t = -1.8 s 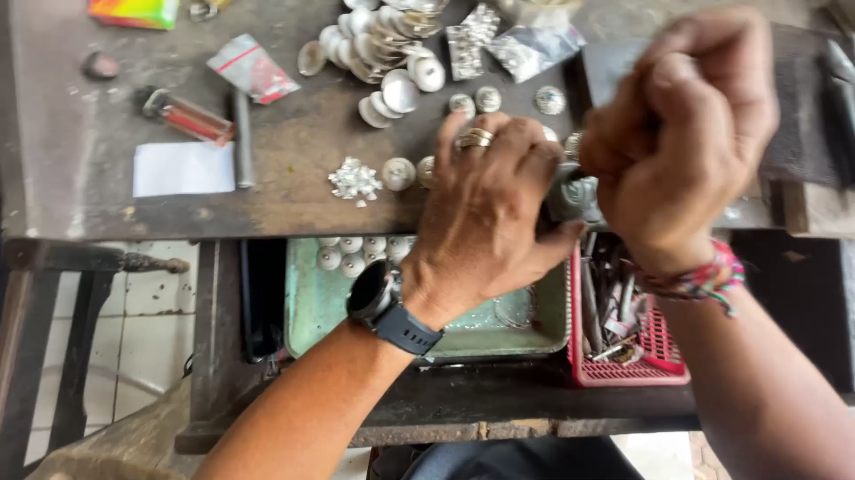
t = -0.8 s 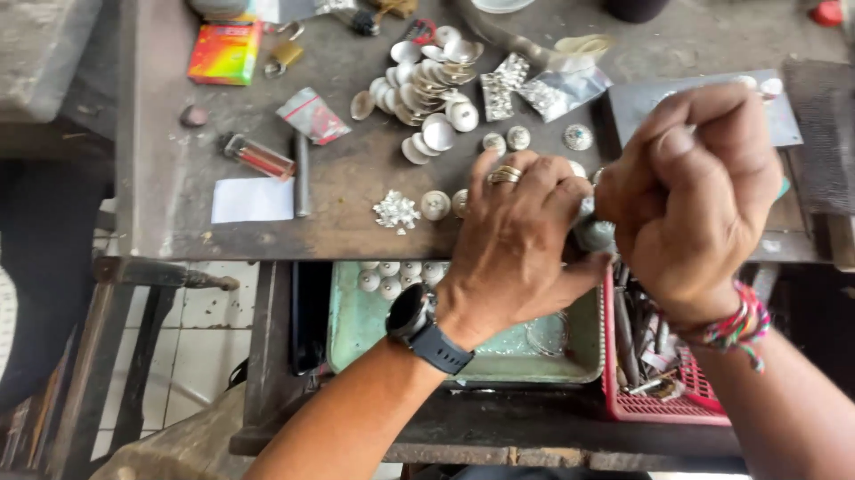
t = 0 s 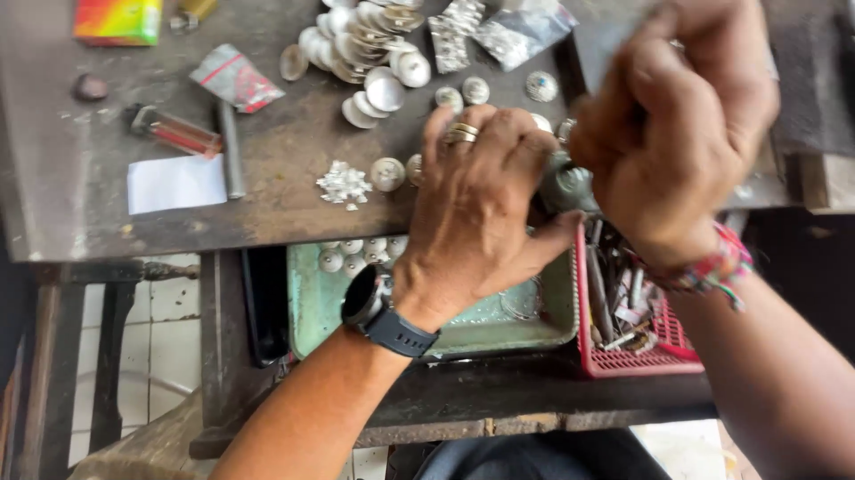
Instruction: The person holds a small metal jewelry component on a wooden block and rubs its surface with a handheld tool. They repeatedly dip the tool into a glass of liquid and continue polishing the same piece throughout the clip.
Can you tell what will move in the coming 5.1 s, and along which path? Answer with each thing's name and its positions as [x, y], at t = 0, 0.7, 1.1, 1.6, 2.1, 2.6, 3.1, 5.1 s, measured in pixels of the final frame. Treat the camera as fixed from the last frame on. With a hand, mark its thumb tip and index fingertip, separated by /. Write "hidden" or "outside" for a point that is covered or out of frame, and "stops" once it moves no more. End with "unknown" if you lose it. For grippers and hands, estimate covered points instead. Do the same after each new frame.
left hand: [586, 216]/[551, 159] [581, 216]/[556, 156] [585, 210]/[541, 151] [576, 215]/[550, 158] [581, 213]/[546, 150] [586, 214]/[540, 157] [583, 216]/[545, 155] [550, 223]/[521, 145]
right hand: [646, 43]/[656, 64] [629, 66]/[625, 95] [645, 108]/[636, 106] [624, 56]/[622, 86] [652, 50]/[658, 70] [648, 106]/[638, 107] [721, 56]/[698, 59] outside

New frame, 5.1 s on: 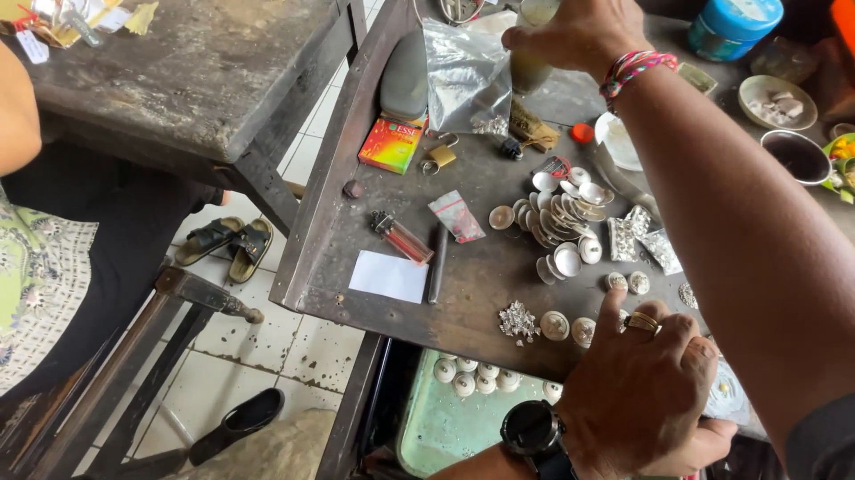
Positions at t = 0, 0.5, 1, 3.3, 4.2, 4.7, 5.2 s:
dark rod-shaped hand tool: hidden hidden hidden outside outside [811, 400] hidden
tall glass of yellowish liquid: [532, 51] [699, 100] outside outside stops
left hand: [717, 427]/[701, 351] [751, 440]/[718, 362] [755, 447]/[729, 380] [753, 442]/[742, 377] stops

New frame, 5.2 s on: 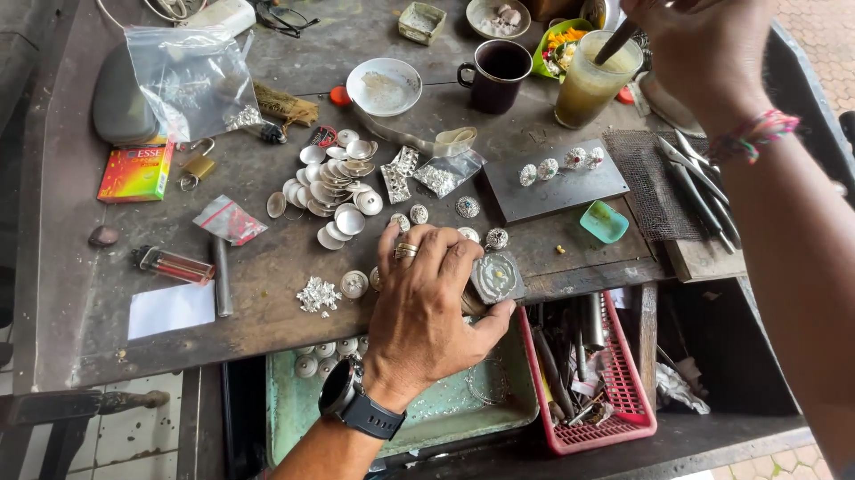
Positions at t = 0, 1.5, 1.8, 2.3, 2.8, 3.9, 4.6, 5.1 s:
dark rod-shaped hand tool: hidden [497, 246] [498, 263] [479, 273] [482, 279] hidden hidden hidden

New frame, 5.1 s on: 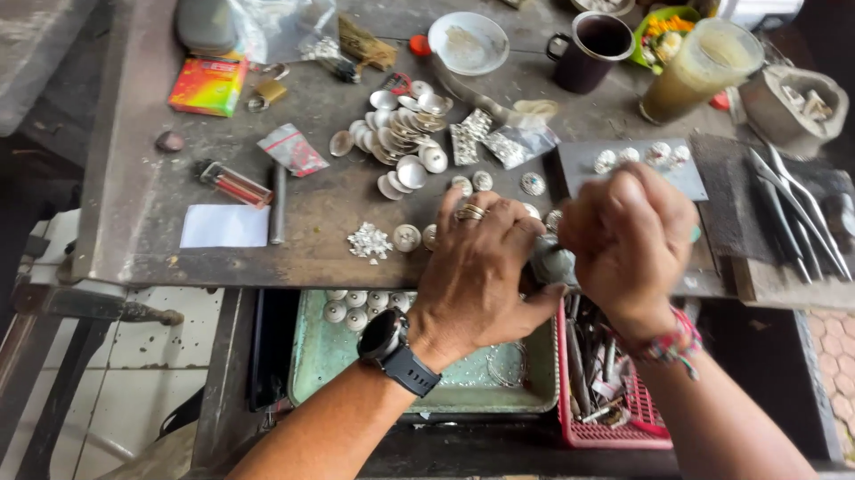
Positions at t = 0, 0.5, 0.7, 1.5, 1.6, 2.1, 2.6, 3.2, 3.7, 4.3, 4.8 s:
right hand: [621, 197]/[624, 239] [605, 225]/[618, 266] [602, 215]/[606, 256] [621, 231]/[626, 268] [617, 204]/[624, 245] [613, 226]/[623, 268] [617, 196]/[621, 243] [622, 191]/[631, 236] [619, 222]/[631, 265] [610, 223]/[617, 266] [625, 199]/[635, 237]

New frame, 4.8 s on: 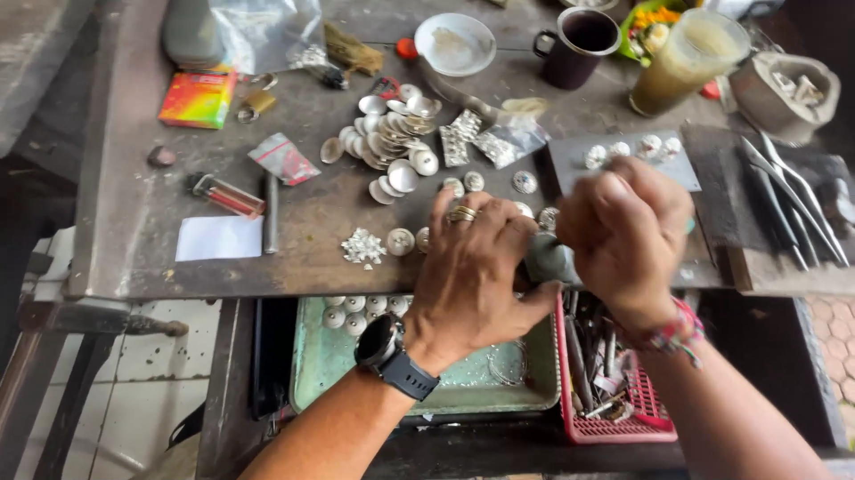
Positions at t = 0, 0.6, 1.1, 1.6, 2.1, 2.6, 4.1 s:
dark rod-shaped hand tool: hidden [552, 263] [551, 245] [543, 247] hidden hidden hidden
right hand: [607, 195]/[621, 232] [608, 214]/[622, 253] [601, 183]/[614, 224] [596, 191]/[613, 231] [589, 221]/[611, 258] [579, 202]/[600, 240] [598, 206]/[611, 246]

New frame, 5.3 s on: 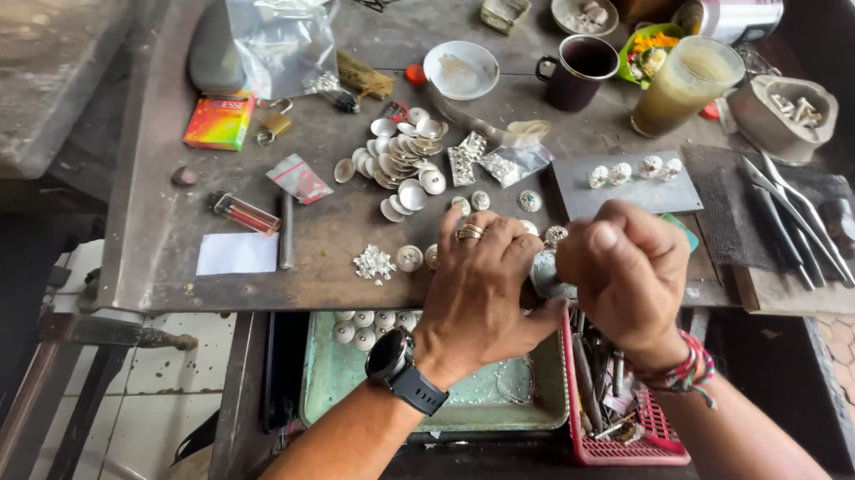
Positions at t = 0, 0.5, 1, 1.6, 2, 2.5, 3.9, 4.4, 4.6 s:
dark rod-shaped hand tool: hidden hidden hidden hidden [562, 264] [559, 269] [554, 284] [555, 267] [556, 288]
right hand: [596, 227]/[615, 264] [594, 210]/[609, 256] [603, 201]/[615, 248] [620, 213]/[627, 255] [622, 213]/[618, 235] [604, 254]/[607, 253] [610, 219]/[630, 256] [617, 209]/[627, 249] [616, 227]/[636, 264]

